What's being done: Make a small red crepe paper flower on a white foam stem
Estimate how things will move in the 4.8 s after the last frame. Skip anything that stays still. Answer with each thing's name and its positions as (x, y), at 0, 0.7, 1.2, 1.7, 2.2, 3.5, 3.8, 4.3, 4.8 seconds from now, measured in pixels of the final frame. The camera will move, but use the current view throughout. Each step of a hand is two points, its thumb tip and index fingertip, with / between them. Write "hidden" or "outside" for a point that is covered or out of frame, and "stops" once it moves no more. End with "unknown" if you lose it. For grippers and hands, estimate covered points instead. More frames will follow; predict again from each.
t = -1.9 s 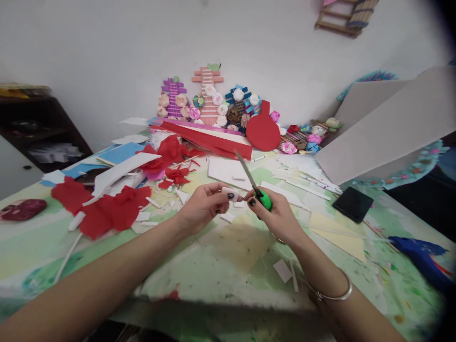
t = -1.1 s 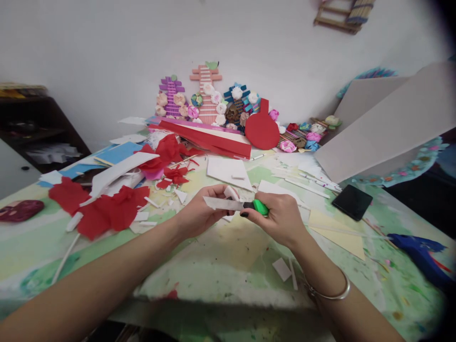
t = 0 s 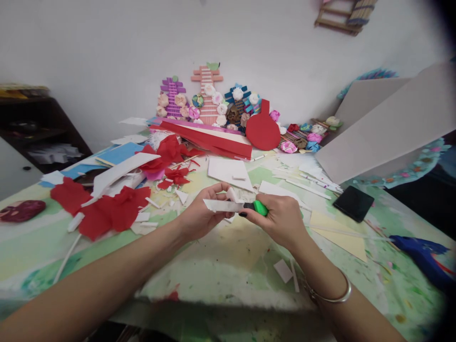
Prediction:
green utility knife: (253, 206) (252, 208) (255, 205) (253, 207) (256, 204) (253, 207) (257, 204) (259, 203) (271, 191)
small white foam square: (233, 197) (234, 199) (233, 201) (234, 202) (233, 201) (234, 209) (235, 212) (235, 211) (233, 194)
left hand: (238, 206)/(233, 196) (242, 210)/(233, 198) (241, 208)/(231, 201) (241, 208)/(232, 201) (238, 209)/(232, 201) (241, 214)/(234, 206) (240, 212)/(233, 205) (241, 213)/(238, 206) (234, 196)/(226, 192)
right hand: (240, 210)/(264, 217) (238, 212)/(263, 219) (241, 208)/(265, 218) (240, 211)/(264, 219) (243, 207)/(266, 216) (241, 210)/(264, 218) (244, 207)/(265, 216) (245, 204)/(266, 215) (266, 191)/(267, 188)

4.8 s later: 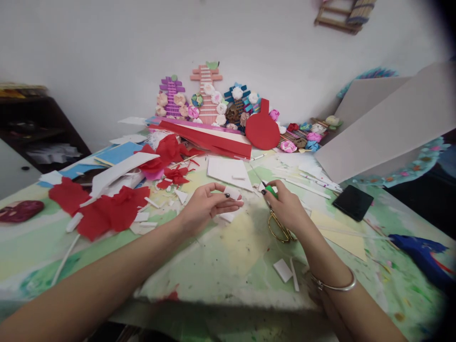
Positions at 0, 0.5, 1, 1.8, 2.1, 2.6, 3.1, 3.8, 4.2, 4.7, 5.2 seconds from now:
green utility knife: (271, 191) (274, 194) (275, 198) (284, 212) stops
small white foam square: (232, 194) (231, 194) (239, 203) (239, 203) hidden hidden hidden hidden hidden hidden hidden
left hand: (234, 195)/(225, 192) (230, 195)/(223, 191) (229, 209)/(224, 210) (225, 216)/(227, 216) (226, 218)/(225, 217) (223, 219)/(228, 213) (228, 217)/(231, 210) (228, 215)/(229, 213) (230, 215)/(228, 213) (227, 217)/(228, 213) (225, 214)/(229, 213)
right hand: (265, 190)/(267, 188) (278, 199)/(271, 191) (274, 201)/(270, 191) (253, 201)/(242, 191) (239, 213)/(230, 212) (236, 218)/(232, 216) (242, 216)/(231, 210) stops

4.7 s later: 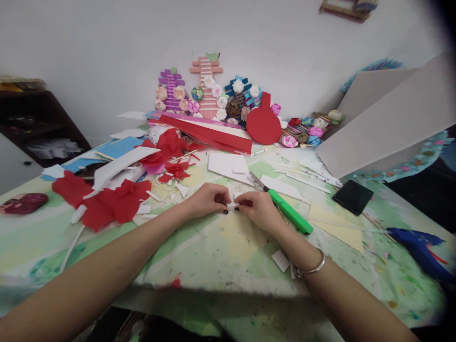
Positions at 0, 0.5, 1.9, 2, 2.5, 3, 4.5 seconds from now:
small white foam piece: (232, 206) (231, 207) (240, 200) (241, 200) (237, 214) (238, 198) (206, 166)
left hand: (227, 210)/(229, 206) (226, 207)/(230, 206) (237, 204)/(235, 192) (236, 207)/(233, 193) (240, 209)/(244, 211) (241, 201)/(243, 193) (212, 169)/(207, 168)
right hand: (241, 206)/(233, 206) (242, 207)/(234, 206) (242, 202)/(241, 196) (245, 202)/(242, 199) (244, 204)/(236, 210) (253, 191)/(246, 184) (242, 205)/(231, 201)

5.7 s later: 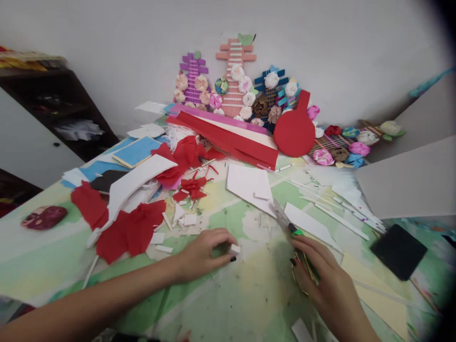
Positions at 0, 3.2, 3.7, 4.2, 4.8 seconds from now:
small white foam piece: (235, 249) (239, 213) (239, 213) (239, 213) hidden
red crepe paper piece: (90, 204) (90, 204) hidden hidden (258, 212)
left hand: (234, 254)/(236, 250) (151, 206)/(151, 207) unknown
right hand: (298, 261)/(290, 244) (275, 249)/(267, 236) (273, 251)/(265, 236) (279, 249)/(270, 235) (272, 235)/(268, 216)

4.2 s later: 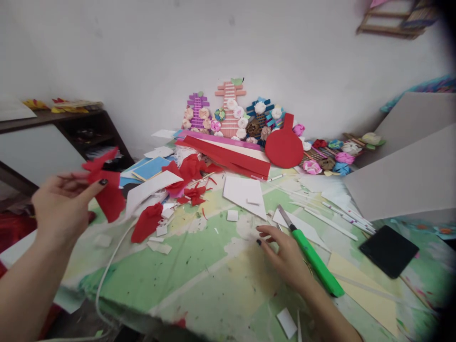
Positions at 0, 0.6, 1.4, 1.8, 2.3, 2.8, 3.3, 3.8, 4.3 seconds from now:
red crepe paper piece: hidden (257, 213) (251, 226) (246, 235) (247, 243) (247, 237) (246, 237) (244, 236) (248, 237)
red crepe paper strip: hidden hidden hidden hidden hidden hidden hidden (286, 225) (270, 244)
right hand: (263, 241)/(257, 231) (252, 224)/(252, 212) (257, 227)/(255, 220) (264, 216)/(255, 220) (265, 215)/(260, 216) (276, 209)/(268, 216) (277, 209)/(269, 218) (279, 210)/(271, 214) (268, 243)/(258, 243)

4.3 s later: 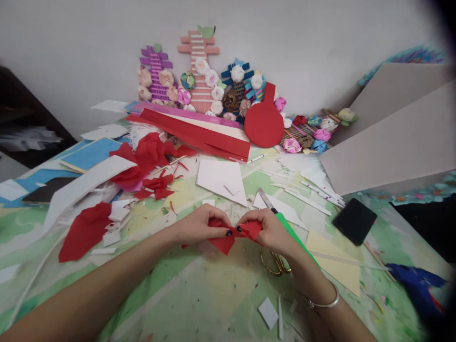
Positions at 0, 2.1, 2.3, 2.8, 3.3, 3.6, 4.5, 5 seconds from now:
red crepe paper piece: (222, 237) (201, 210) (199, 210) (223, 217) (228, 211) (229, 207) (206, 215) (198, 218)
red crepe paper strip: (250, 230) (16, 245) (21, 249) stops
gold-handled scissors: (273, 258) (273, 258) (273, 258) (273, 258) (273, 258) (273, 258) (273, 255) (267, 234)
left hand: (227, 233)/(232, 235) (211, 191)/(213, 189) (207, 187)/(207, 183) (225, 210)/(222, 199) (221, 206)/(219, 202) (208, 189)/(215, 187) (213, 197)/(210, 198) (215, 200)/(214, 197)
right hand: (248, 234)/(237, 236) (4, 263)/outside (188, 198)/(198, 172) (236, 208)/(237, 208) (243, 207)/(247, 207) (242, 209)/(249, 206) (278, 254)/(275, 246) (261, 232)/(256, 217)

